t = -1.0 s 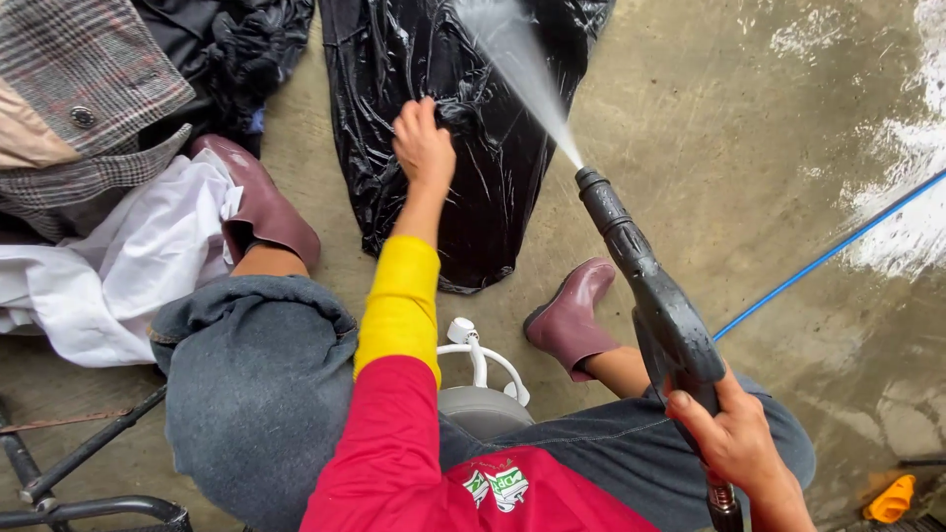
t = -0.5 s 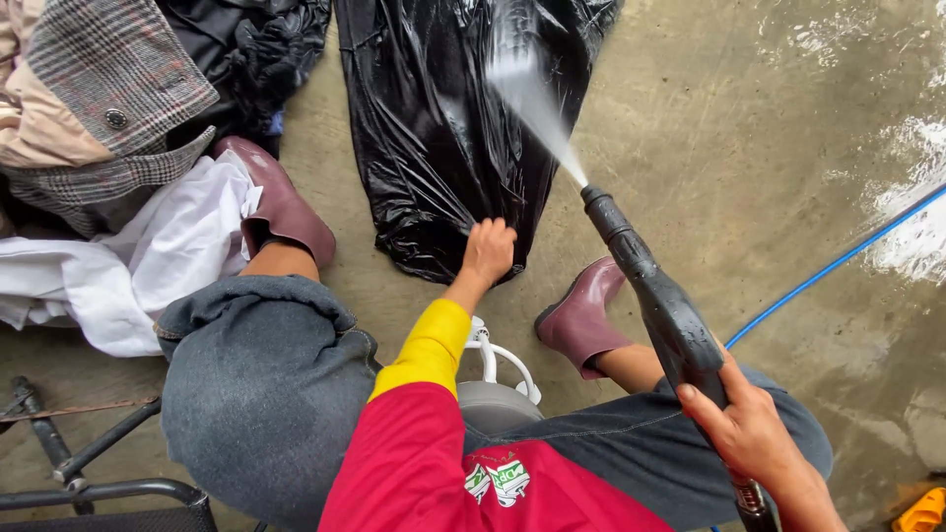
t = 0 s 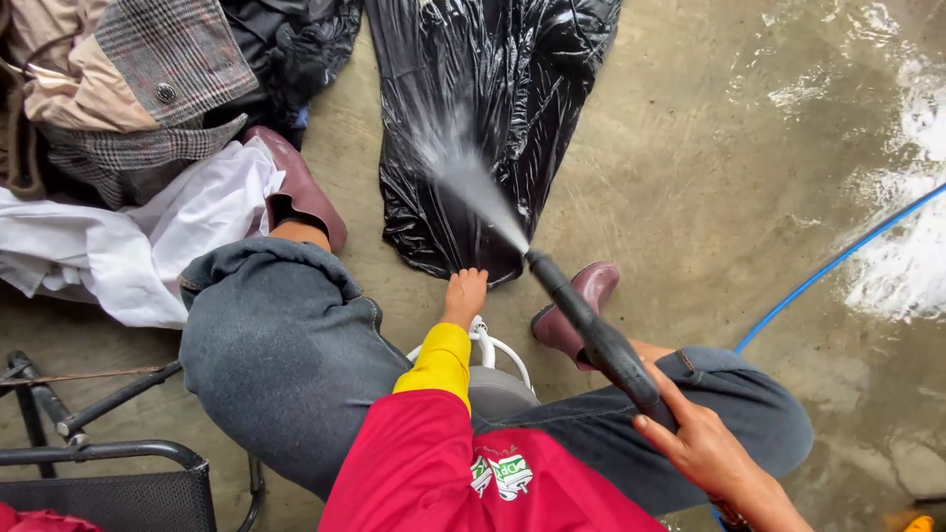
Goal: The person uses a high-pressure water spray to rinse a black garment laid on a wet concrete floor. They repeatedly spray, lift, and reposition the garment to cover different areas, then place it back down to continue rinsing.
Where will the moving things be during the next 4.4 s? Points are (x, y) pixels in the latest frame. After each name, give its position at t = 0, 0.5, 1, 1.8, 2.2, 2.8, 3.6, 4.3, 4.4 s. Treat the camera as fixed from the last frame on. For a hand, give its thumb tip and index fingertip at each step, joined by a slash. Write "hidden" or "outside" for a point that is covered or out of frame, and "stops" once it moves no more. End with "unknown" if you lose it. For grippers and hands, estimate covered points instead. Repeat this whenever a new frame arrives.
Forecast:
black garment: (480, 126) (481, 125) (478, 110) (473, 133) (472, 132) (483, 165) (480, 165) (491, 190) (493, 200)
pressure washer spray gun: (606, 347) (577, 334) (527, 310) (643, 262) (684, 205) (693, 213) (724, 133) (617, 296) (597, 304)
left hand: (479, 282)/(484, 274) (484, 293)/(490, 286) (482, 291)/(488, 284) (477, 276)/(497, 269) (488, 273)/(489, 274) (509, 361)/(506, 350) (490, 276)/(493, 274) (489, 320)/(509, 308) (489, 322)/(509, 307)
right hand: (638, 422)/(639, 360) (599, 409)/(607, 347) (550, 382)/(556, 319) (654, 315)/(658, 310) (687, 264)/(685, 268) (697, 259)/(698, 260) (719, 189)/(720, 172) (627, 341)/(639, 301) (615, 356)/(624, 306)

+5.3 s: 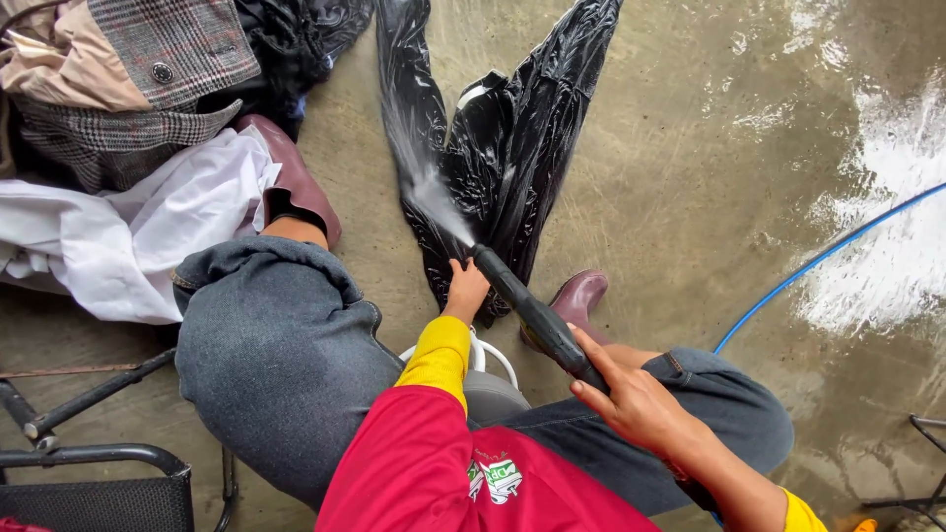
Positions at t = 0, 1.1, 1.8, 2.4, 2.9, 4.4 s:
black garment: (488, 177) (486, 219) (482, 223) (492, 216) (504, 240) (556, 174)
pressure washer spray gun: (550, 328) (602, 316) (561, 230) (672, 238) (735, 200) (759, 253)
left hand: (480, 288)/(486, 277) (505, 333)/(507, 328) (507, 320)/(505, 320) (485, 290)/(485, 289) (523, 321)/(513, 318) (587, 42)/(566, 58)
right hand: (574, 385)/(571, 325) (616, 372)/(622, 317) (581, 305)/(588, 241) (665, 288)/(674, 263) (722, 263)/(718, 254) (745, 305)/(740, 291)

